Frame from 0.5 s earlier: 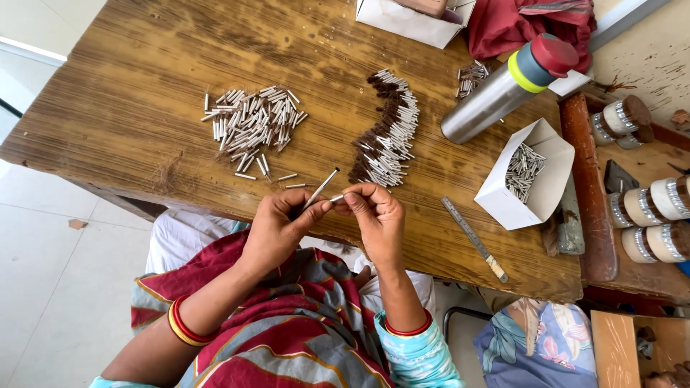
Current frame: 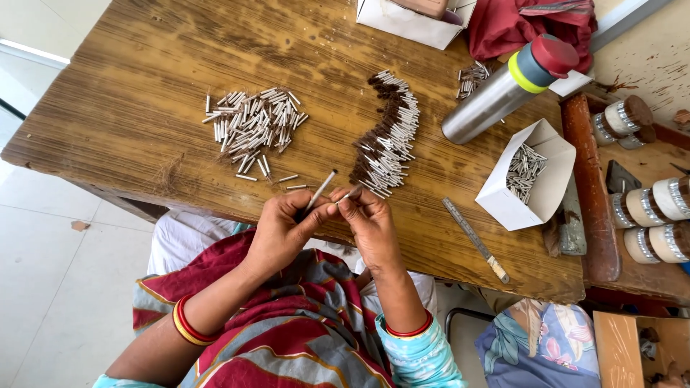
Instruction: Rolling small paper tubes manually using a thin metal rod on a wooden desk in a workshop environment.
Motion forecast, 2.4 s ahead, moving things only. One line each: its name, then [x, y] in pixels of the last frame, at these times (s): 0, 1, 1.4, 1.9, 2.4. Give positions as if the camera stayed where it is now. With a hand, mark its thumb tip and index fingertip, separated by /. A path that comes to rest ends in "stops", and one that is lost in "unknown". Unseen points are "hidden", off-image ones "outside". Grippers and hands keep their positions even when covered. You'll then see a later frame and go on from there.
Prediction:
thin metal rod: [319, 191] [316, 178] [298, 187] [309, 200] [321, 201]
small white tube with brown tip: [296, 186] [323, 191] [333, 193] [348, 189] [352, 191]
left hand: [331, 211]/[328, 212] [316, 197]/[315, 179] [319, 193]/[324, 196] [299, 211]/[303, 194] [307, 209]/[310, 197]
right hand: [348, 197]/[342, 195] [327, 205]/[329, 197] [334, 197]/[335, 189] [363, 184]/[357, 184] [363, 187]/[358, 185]

